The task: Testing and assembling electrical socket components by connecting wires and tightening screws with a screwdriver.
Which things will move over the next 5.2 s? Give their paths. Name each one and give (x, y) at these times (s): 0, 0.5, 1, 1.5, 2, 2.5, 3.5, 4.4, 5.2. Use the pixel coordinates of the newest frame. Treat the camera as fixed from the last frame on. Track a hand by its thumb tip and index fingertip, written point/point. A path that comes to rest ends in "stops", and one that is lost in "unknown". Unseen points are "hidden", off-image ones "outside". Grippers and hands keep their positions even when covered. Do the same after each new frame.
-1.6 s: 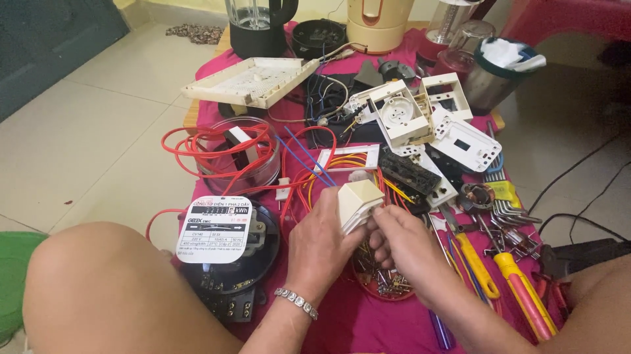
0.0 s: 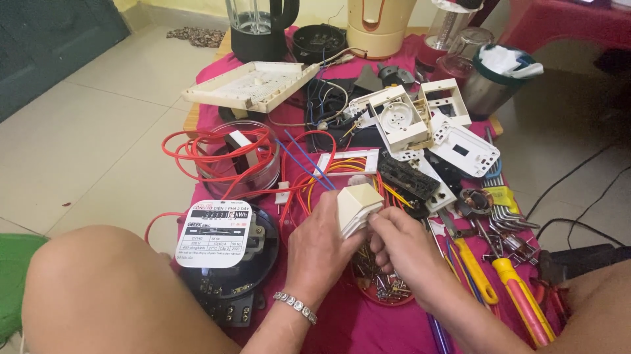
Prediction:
cream socket box with blue wires: (358, 208) (359, 210) (358, 210) (359, 209) (360, 212) (350, 201) (360, 199) (354, 187) (367, 219)
left hand: (358, 235)/(341, 201) (360, 234)/(341, 202) (364, 234)/(340, 205) (362, 233)/(342, 204) (366, 235)/(342, 206) (371, 209)/(335, 185) (376, 211)/(348, 178) (345, 194)/(331, 173) (379, 252)/(363, 198)
right hand: (377, 217)/(368, 234) (380, 213)/(370, 240) (376, 220)/(373, 233) (379, 218)/(372, 232) (381, 219)/(371, 244) (378, 208)/(377, 214) (354, 246)/(354, 217) (388, 208)/(378, 192) (382, 238)/(380, 196)

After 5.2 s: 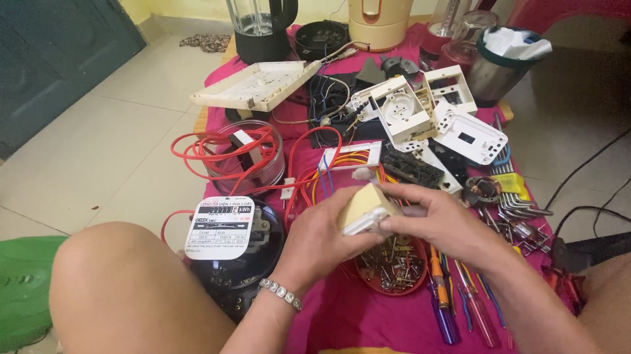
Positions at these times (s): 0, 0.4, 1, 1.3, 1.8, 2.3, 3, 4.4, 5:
cream socket box with blue wires: (368, 211) (323, 180) (329, 179) (334, 180) (334, 182) (335, 196) (344, 205) (347, 208) (349, 207)
left hand: (379, 244)/(363, 191) (325, 164)/(305, 159) (324, 172)/(310, 158) (334, 175)/(319, 161) (335, 176)/(322, 162) (361, 205)/(333, 180) (367, 218)/(339, 192) stops
right hand: (382, 230)/(381, 188) (350, 235)/(365, 190) (353, 224)/(369, 174) (355, 222)/(369, 181) (356, 220)/(369, 185) (409, 228)/(412, 219) (410, 251)/(399, 248) (410, 260)/(396, 253) (416, 277)/(401, 283)

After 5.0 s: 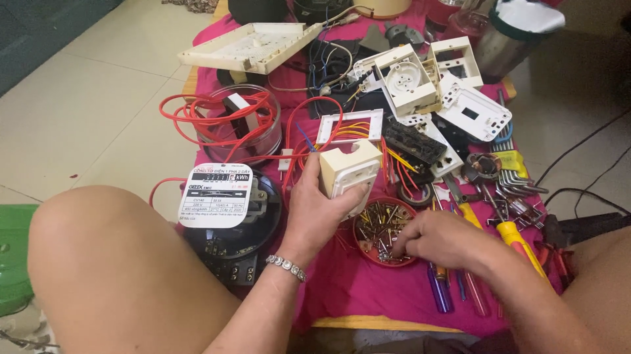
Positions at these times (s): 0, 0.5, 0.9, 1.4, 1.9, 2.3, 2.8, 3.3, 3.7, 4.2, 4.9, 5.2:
cream socket box with blue wires: (350, 177) (350, 176) (345, 175) (339, 161) (350, 159) (357, 163) (360, 168) (365, 170) stops
small metal screw: hidden hidden hidden (358, 161) (363, 163) (369, 170) (374, 177) (378, 179) (377, 181) (381, 181) stops
left hand: (372, 190)/(341, 164) (372, 189)/(343, 162) (366, 186)/(339, 160) (361, 174)/(333, 149) (374, 177)/(344, 155) (368, 184)/(345, 157) (370, 192)/(356, 166) (376, 192)/(357, 167) stops
right hand: (412, 249)/(396, 254) (404, 259)/(405, 260) (395, 243)/(406, 246) (371, 173)/(364, 163) (373, 170)/(371, 164) (377, 183)/(374, 182) (382, 189)/(383, 189) (388, 185)/(386, 192) (383, 194)/(384, 193) (389, 189)/(386, 192) (390, 189)/(386, 192) (388, 182)/(379, 192)

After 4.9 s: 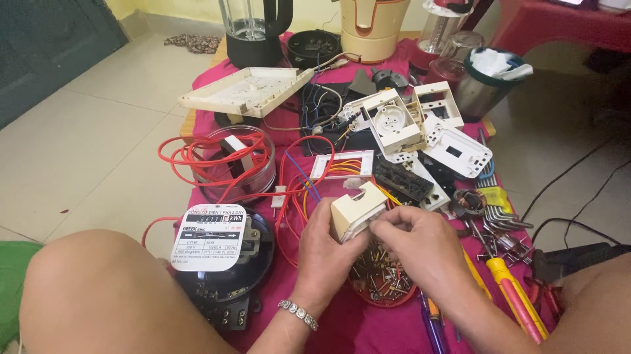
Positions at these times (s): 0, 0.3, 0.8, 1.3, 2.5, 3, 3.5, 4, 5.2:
left hand: (367, 234)/(349, 209) (366, 233)/(350, 210) (366, 231)/(349, 205) (367, 232)/(350, 206) (365, 231)/(349, 205) (364, 230)/(346, 201) (366, 229)/(346, 205) (364, 228)/(343, 206) (363, 231)/(345, 187)
right hand: (380, 231)/(376, 232) (378, 223)/(370, 232) (378, 230)/(378, 225) (378, 232)/(380, 230) (379, 225)/(371, 225) (375, 231)/(378, 234) (370, 227)/(382, 237) (375, 225)/(376, 232) (365, 227)/(376, 240)

